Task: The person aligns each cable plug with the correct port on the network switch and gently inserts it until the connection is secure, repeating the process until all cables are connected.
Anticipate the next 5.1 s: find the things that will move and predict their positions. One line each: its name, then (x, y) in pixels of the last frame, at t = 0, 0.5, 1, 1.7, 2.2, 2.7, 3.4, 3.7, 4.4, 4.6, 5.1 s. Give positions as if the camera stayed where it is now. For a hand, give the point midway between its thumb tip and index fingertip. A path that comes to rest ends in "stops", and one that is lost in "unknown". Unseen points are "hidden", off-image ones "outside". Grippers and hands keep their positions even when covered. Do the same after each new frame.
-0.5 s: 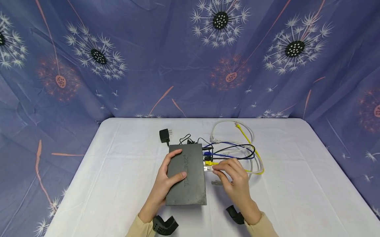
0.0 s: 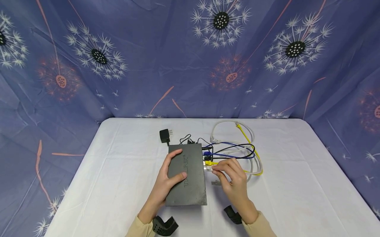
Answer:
right hand: (216, 169) (215, 168) (213, 164) (219, 165) (222, 171) (221, 178) (223, 181) (225, 182) (229, 184) stops

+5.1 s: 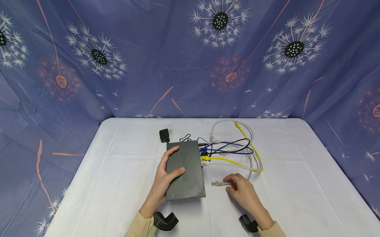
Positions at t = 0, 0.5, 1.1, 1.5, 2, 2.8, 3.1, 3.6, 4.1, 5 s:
right hand: (229, 186) (231, 189) (231, 191) (227, 191) (221, 190) (219, 183) (218, 182) (215, 178) (214, 173) (213, 172)

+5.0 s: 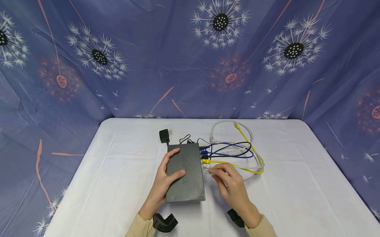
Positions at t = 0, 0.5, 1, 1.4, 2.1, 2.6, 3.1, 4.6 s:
dark gray network switch: (185, 172) (185, 173) (185, 173) (185, 174) (183, 173) (184, 174) (184, 174) (187, 180)
gray ethernet cable: (247, 178) (247, 176) (247, 176) (247, 176) (247, 178) (248, 178) (247, 181) (250, 187)
right hand: (213, 173) (213, 172) (213, 171) (213, 172) (212, 173) (214, 173) (213, 176) (216, 184)

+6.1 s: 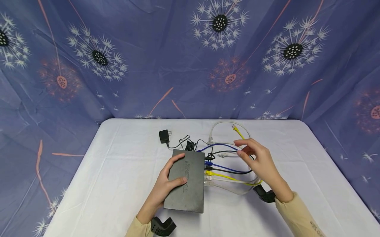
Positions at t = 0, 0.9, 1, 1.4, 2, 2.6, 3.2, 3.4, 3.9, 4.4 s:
gray ethernet cable: (243, 128) (243, 128) (243, 128) (243, 128) (243, 128) (243, 128) (243, 128) (242, 128) (240, 131) (237, 132)
right hand: (240, 148) (238, 147) (238, 147) (237, 147) (235, 149) (233, 152) (233, 154) (234, 154) (235, 151) (236, 146)

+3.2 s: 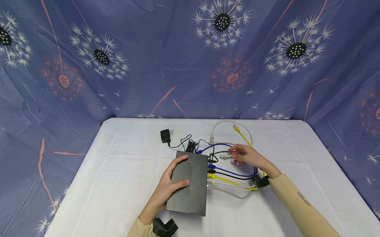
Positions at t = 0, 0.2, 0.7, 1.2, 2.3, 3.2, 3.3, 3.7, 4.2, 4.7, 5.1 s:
dark gray network switch: (189, 183) (190, 183) (190, 183) (189, 182) (189, 181) (189, 181) (189, 181) (188, 180) (187, 179) (188, 178) (188, 176)
gray ethernet cable: (245, 128) (244, 128) (242, 131) (239, 132) (250, 159) (251, 162) (251, 162) (251, 158) (260, 157) (268, 163) (264, 165)
left hand: (192, 169) (192, 169) (193, 168) (192, 168) (192, 167) (191, 167) (191, 167) (190, 166) (189, 165) (189, 164) (188, 162)
right hand: (234, 154) (235, 154) (236, 151) (238, 147) (241, 146) (251, 144) (251, 144) (255, 144) (271, 144) (284, 149) (258, 157)

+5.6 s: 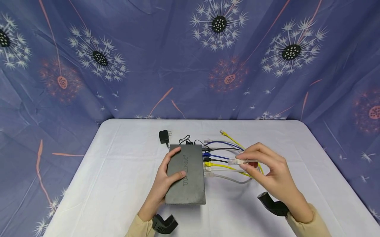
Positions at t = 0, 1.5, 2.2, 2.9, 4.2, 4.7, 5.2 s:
right hand: (243, 163) (217, 178) (216, 179) (216, 179) (213, 180) (214, 184) (213, 179)

